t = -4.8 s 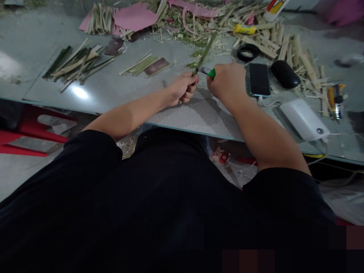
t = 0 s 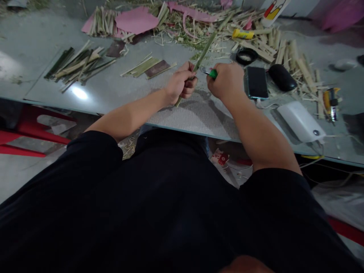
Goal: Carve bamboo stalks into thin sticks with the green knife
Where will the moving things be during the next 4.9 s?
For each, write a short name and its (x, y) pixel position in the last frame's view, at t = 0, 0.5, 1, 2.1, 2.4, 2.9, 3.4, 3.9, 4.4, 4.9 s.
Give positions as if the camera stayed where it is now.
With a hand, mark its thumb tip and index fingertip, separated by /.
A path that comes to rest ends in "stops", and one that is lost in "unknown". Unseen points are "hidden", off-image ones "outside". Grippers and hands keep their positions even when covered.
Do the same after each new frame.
green utility knife: (213, 74) (214, 72) (209, 76) (213, 69) (208, 75) (217, 67) (224, 65) (211, 76) (222, 66) (214, 76)
left hand: (196, 72)/(189, 74) (197, 72)/(188, 75) (196, 76)/(189, 75) (193, 79)/(188, 77) (190, 81)/(187, 78) (194, 80)/(188, 79) (192, 75)/(194, 77) (195, 74)/(197, 79) (195, 74)/(198, 79) (191, 79)/(197, 75)
right hand: (209, 76)/(209, 79) (211, 76)/(212, 77) (208, 78)/(210, 79) (211, 73)/(211, 74) (207, 79)/(209, 82) (214, 71)/(216, 74) (221, 65)/(217, 71) (207, 79)/(207, 82) (212, 64)/(211, 77) (202, 76)/(211, 84)

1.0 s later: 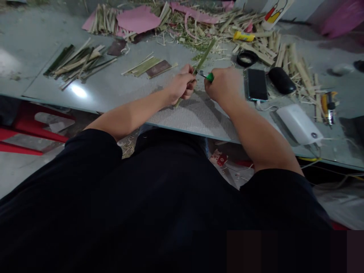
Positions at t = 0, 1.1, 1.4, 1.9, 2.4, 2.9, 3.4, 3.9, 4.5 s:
green utility knife: (209, 77) (214, 70) (209, 75) (218, 67) (225, 65) (212, 76) (223, 67) (215, 77) (211, 77)
left hand: (197, 76)/(190, 75) (194, 79)/(189, 77) (190, 81)/(188, 77) (195, 80)/(189, 78) (193, 75)/(195, 77) (196, 74)/(198, 79) (196, 74)/(199, 79) (192, 79)/(198, 75) (192, 81)/(193, 81)
right hand: (209, 79)/(211, 79) (212, 73)/(211, 74) (208, 79)/(209, 82) (215, 71)/(216, 75) (221, 66)/(217, 72) (207, 79)/(208, 82) (213, 64)/(212, 77) (203, 76)/(212, 85) (201, 77)/(213, 84)

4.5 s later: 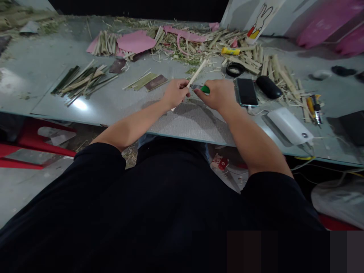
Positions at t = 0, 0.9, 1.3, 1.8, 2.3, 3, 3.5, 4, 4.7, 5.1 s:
green utility knife: (205, 89) (204, 89) (205, 89) (207, 87) (208, 82) (210, 80) (211, 79) (206, 85) (202, 87) (208, 83)
left hand: (188, 92)/(188, 92) (187, 92)/(189, 96) (189, 90)/(190, 93) (189, 87)/(192, 89) (193, 88)/(194, 88) (192, 90)/(195, 89) (193, 85)/(195, 87) (196, 83)/(195, 88) (193, 90)/(195, 90) (193, 90)/(196, 91)
right hand: (195, 89)/(207, 95) (194, 90)/(203, 96) (194, 89)/(202, 95) (194, 87)/(204, 92) (189, 81)/(201, 87) (189, 80)/(201, 88) (193, 77)/(203, 87) (189, 84)/(203, 87) (192, 93)/(201, 89) (198, 88)/(206, 86)

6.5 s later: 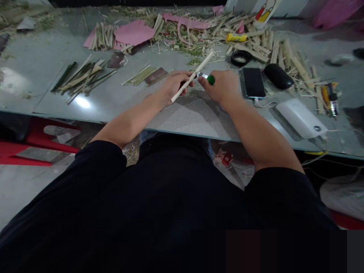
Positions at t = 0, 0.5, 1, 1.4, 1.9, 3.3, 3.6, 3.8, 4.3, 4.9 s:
green utility knife: (210, 79) (211, 78) (208, 78) (207, 78) (206, 78) hidden (220, 70) (218, 70) (214, 73) (203, 82)
right hand: (198, 77)/(208, 86) (199, 74)/(207, 86) (196, 78)/(201, 69) (194, 80)/(198, 64) (193, 80)/(194, 71) unknown

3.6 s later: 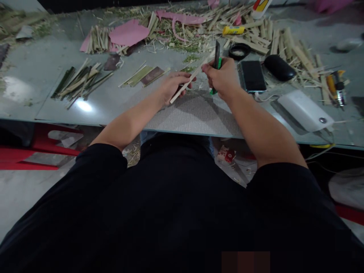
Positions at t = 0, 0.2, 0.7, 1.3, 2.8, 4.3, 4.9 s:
green utility knife: (217, 65) (215, 66) (210, 69) (200, 79) (201, 79) (203, 72) (204, 91)
long bamboo strip: (193, 75) (192, 75) (186, 71) (192, 73) (191, 63) (190, 57) (193, 57)
left hand: (191, 76)/(193, 80) (191, 74)/(193, 76) (184, 72)/(190, 72) (187, 75)/(190, 74) (191, 70)/(190, 72) (188, 68)/(190, 67) (187, 67)/(191, 68)
right hand: (194, 62)/(207, 71) (192, 65)/(205, 73) (186, 74)/(199, 77) (184, 81)/(193, 84) (181, 78)/(193, 83) (184, 67)/(188, 80) (183, 73)/(194, 88)

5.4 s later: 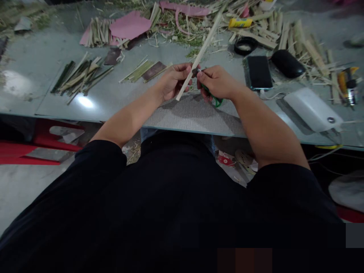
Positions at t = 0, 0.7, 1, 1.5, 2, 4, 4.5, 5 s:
green utility knife: (207, 89) (211, 90) (211, 90) (209, 85) (204, 87) (199, 87) (199, 87) (207, 73)
long bamboo strip: (199, 58) (201, 61) (201, 63) (201, 56) (197, 54) (186, 49) (180, 44) (182, 47)
left hand: (193, 66)/(197, 68) (195, 70)/(195, 72) (195, 72)/(196, 73) (195, 64)/(197, 58) (191, 63)/(195, 67) (185, 55)/(187, 56) (180, 50)/(181, 47) (181, 54)/(183, 50)
right hand: (183, 71)/(198, 89) (185, 69)/(204, 88) (187, 65)/(203, 87) (186, 73)/(206, 86) (186, 87)/(204, 91) (185, 92)/(183, 86) (184, 95)/(185, 90) (190, 77)/(194, 77)

